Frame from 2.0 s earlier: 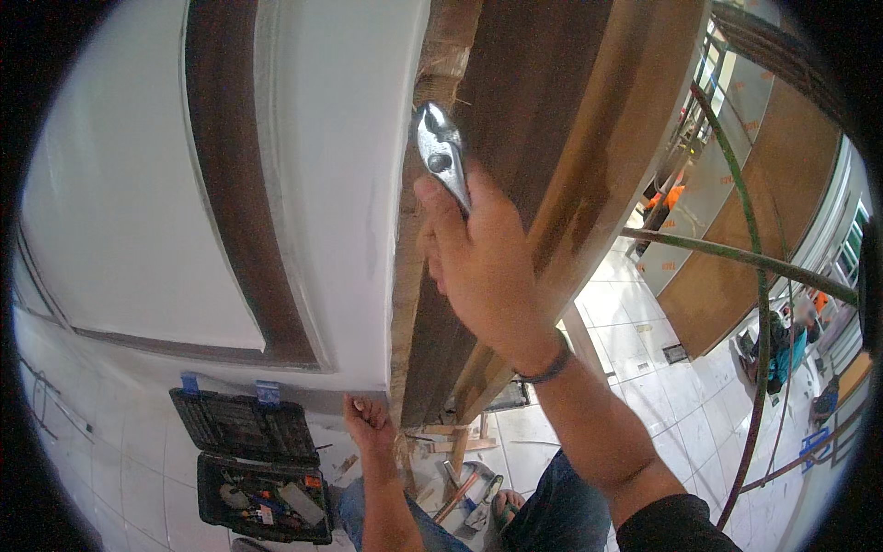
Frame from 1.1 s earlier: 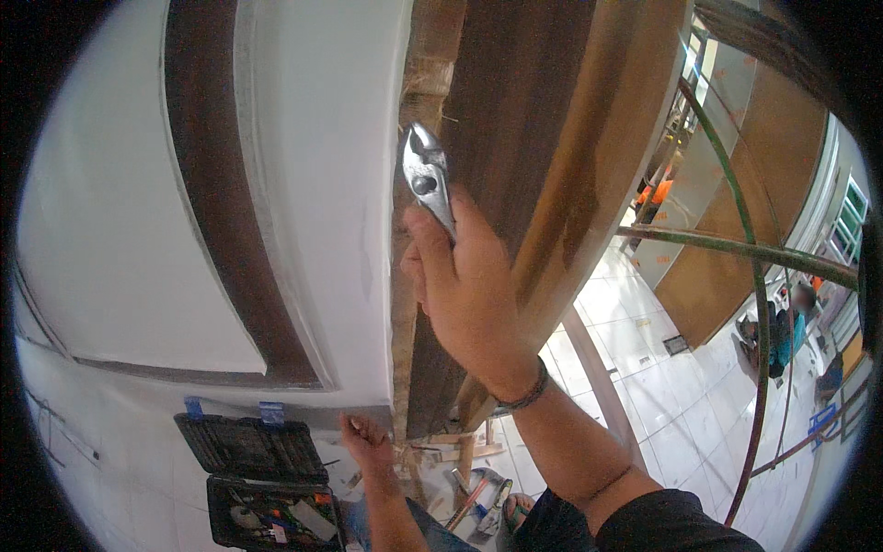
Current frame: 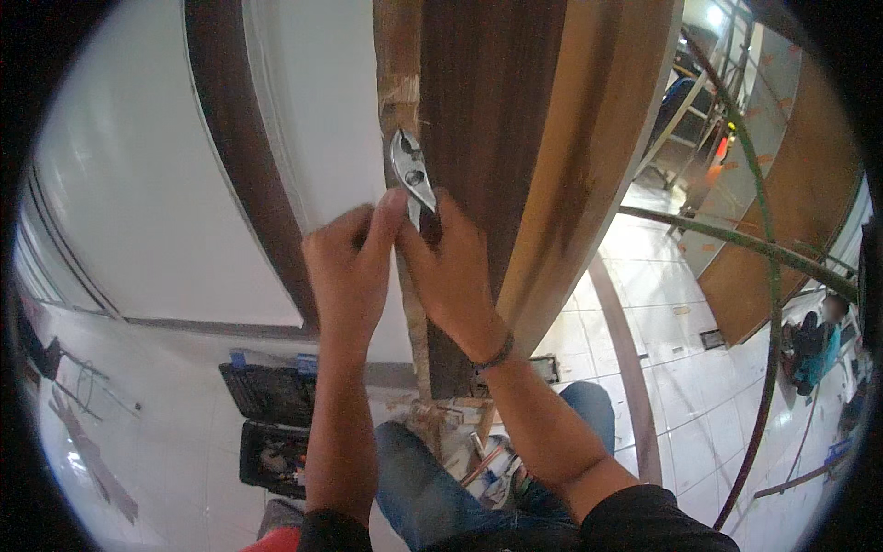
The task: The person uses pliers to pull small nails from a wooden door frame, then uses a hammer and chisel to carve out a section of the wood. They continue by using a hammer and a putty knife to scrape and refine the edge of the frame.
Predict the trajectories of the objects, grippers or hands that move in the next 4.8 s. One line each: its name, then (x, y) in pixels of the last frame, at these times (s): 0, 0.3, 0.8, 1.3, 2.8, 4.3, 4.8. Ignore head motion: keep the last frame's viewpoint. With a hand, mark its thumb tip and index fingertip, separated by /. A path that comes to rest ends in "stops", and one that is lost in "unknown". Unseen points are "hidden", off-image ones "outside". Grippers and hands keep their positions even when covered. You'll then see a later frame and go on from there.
silver slip-joint pliers: (415, 182) (416, 201) (411, 193) (415, 173) (439, 188) (432, 152) (428, 163)
left hand: (389, 191)/(377, 243) (386, 179)/(395, 224) (382, 176)/(391, 211) (382, 170)/(382, 215) (395, 167)/(393, 201) (402, 162)/(385, 205) (398, 165)/(387, 207)
right hand: (399, 221)/(422, 215) (406, 249)/(405, 233) (413, 220)/(422, 230) (405, 197)/(430, 215) (432, 210)/(447, 216) (417, 180)/(451, 183) (413, 187)/(448, 189)

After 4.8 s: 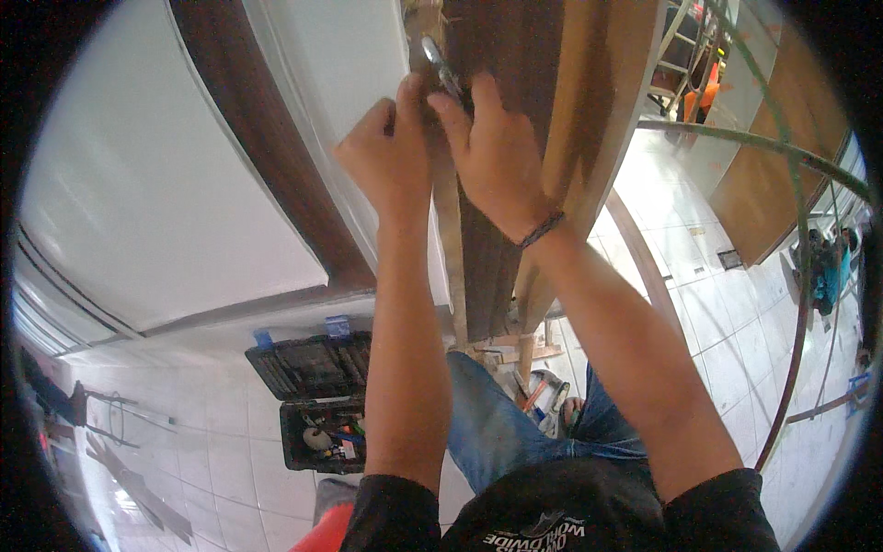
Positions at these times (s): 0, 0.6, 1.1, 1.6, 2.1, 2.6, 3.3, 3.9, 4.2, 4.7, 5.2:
silver slip-joint pliers: (446, 75) (502, 215) (512, 344) (518, 345) (526, 314) (543, 375) (541, 379) (544, 382) (546, 380) (565, 367) (564, 365)
left hand: (413, 80)/(405, 128) (398, 90)/(393, 140) (445, 322)/(462, 342) (473, 339)/(481, 344) (410, 360)/(415, 371) (470, 414)/(477, 418) (420, 406)/(436, 389) (434, 400)/(433, 390) (435, 402)/(439, 392) (440, 406)/(459, 410) (520, 428)/(509, 424)
right hand: (434, 99)/(470, 100) (492, 242)/(478, 246) (520, 355)/(511, 340) (527, 355)/(516, 346) (541, 320)/(532, 312) (547, 382)/(547, 379) (549, 387)/(555, 386) (549, 390)/(551, 387) (550, 389)/(551, 385) (569, 376)/(571, 366) (569, 369)/(570, 358)

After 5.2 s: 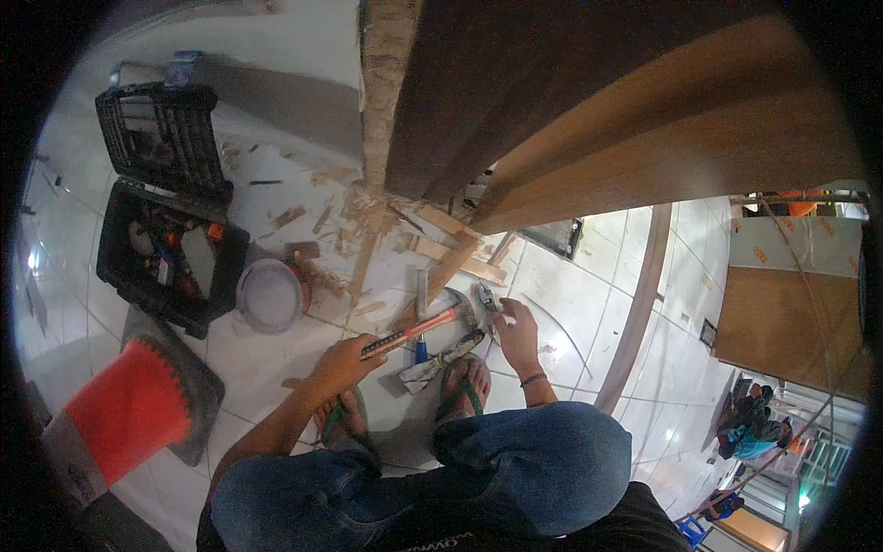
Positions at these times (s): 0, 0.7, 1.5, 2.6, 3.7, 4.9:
claw hammer with orange and grey handle: (419, 328) (531, 321) (462, 326) (413, 349) (486, 292) (706, 252)
chisel with blue handle: (421, 320) (421, 320) (421, 320) (389, 361) (115, 232) hidden
putty knife with black and yellow handle: (440, 362) (443, 360) (457, 340) (457, 340) (457, 340) hidden
left hand: (384, 359)/(374, 340) (408, 395)/(404, 383) (388, 379)/(385, 373) (390, 375)/(386, 363) (103, 344)/(128, 159) unknown
right hand: (494, 314)/(503, 302) (512, 309)/(508, 305) (454, 335)/(460, 327) (401, 365)/(404, 349) (474, 306)/(470, 273) (675, 255)/(660, 241)

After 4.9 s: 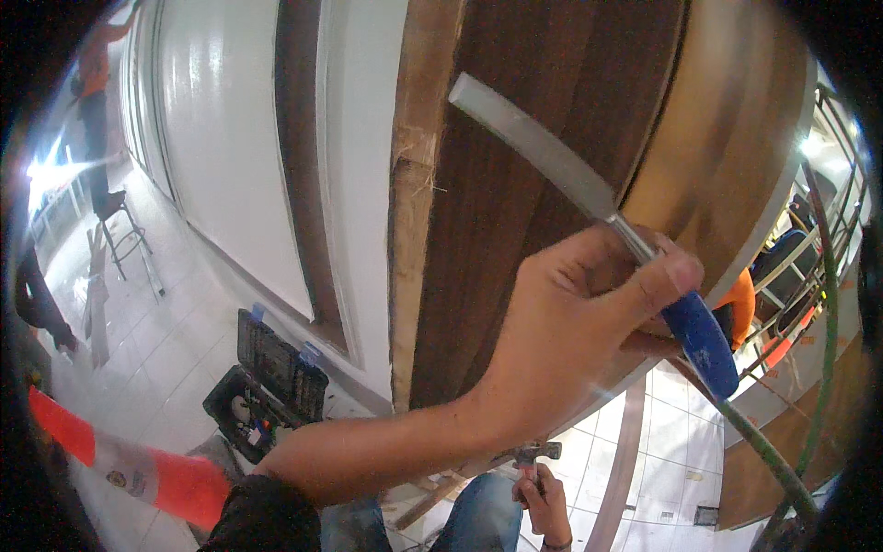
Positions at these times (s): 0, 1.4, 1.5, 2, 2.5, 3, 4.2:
claw hammer with orange and grey handle: (533, 477) (530, 471) (528, 471) (522, 471) (527, 474) (548, 476) (703, 430)
chisel with blue handle: (614, 221) (604, 181) (601, 175) (609, 177) (610, 175) (613, 167) (603, 163)
left hand: (685, 259)/(682, 265) (688, 182)/(685, 209) (687, 176)/(683, 204) (692, 169)/(687, 198) (686, 171)/(687, 196) (688, 161)/(683, 187) (667, 144)/(665, 161)
right hand: (523, 481)/(519, 476) (525, 471)/(517, 466) (522, 470)/(515, 465) (515, 474)/(510, 476) (522, 474)/(517, 471) (545, 475)/(534, 463) (706, 431)/(711, 388)

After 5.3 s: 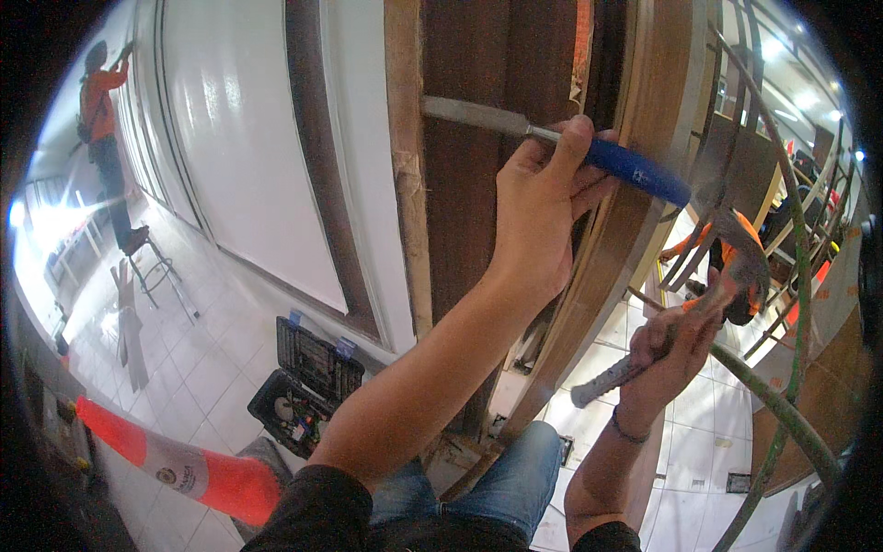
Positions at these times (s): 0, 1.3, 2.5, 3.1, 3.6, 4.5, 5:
claw hammer with orange and grey handle: (679, 324) (656, 313) (654, 310) (641, 312) (641, 309) (645, 309) (654, 314)
chisel with blue handle: (555, 138) (560, 142) (556, 144) (545, 155) (538, 159) (497, 193) (503, 220)
left hand: (578, 120)/(592, 135) (564, 118)/(581, 131) (550, 119)/(568, 128) (564, 125)/(589, 146) (538, 142)/(569, 158) (457, 168)/(503, 188) (514, 221)/(530, 237)
right hand: (700, 311)/(708, 277) (679, 308)/(680, 279) (683, 305)/(670, 291) (663, 286)/(659, 278) (651, 287)/(668, 272) (646, 291)/(652, 274) (651, 298)/(660, 280)

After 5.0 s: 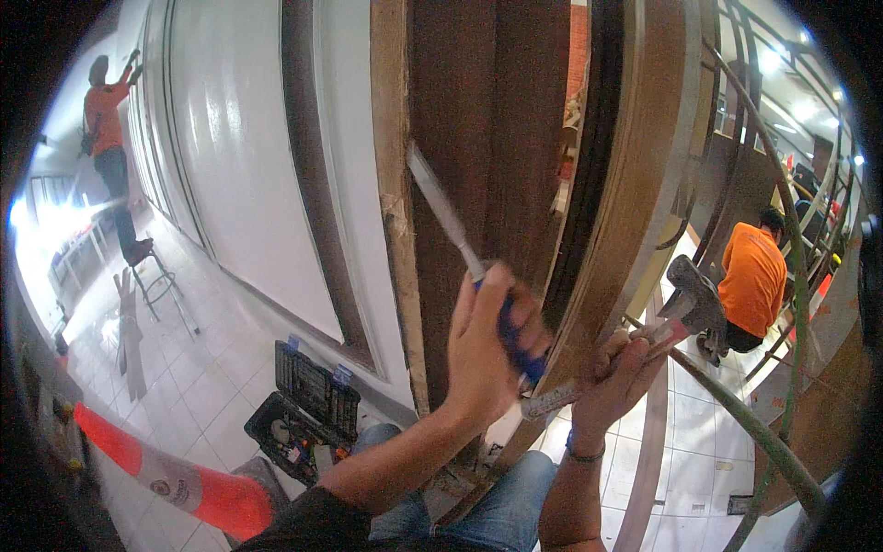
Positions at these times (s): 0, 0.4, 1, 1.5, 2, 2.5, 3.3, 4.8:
claw hammer with orange and grey handle: (637, 353) (631, 359) (619, 381) (609, 377) (640, 379) (550, 466) (534, 465) (680, 366)
chisel with blue handle: (476, 270) (473, 424) (457, 487) (448, 517) (448, 517) (448, 517) hidden hidden
putty knife with black and yellow handle: hidden hidden (470, 540) (470, 540) (472, 521) (475, 480) (479, 453) (521, 51)
left hand: (492, 267)/(508, 282) (473, 424)/(468, 425) (459, 521)/(453, 521) (472, 531)/(468, 526) (487, 532)/(487, 527) (465, 492)/(477, 473) (447, 459)/(471, 437) (553, 72)/(570, 74)
right hand: (634, 337)/(645, 318) (647, 347)/(639, 332) (681, 357)/(640, 348) (647, 373)/(612, 350) (665, 382)/(657, 351) (531, 468)/(531, 455) (491, 475)/(509, 451) (707, 338)/(707, 313)

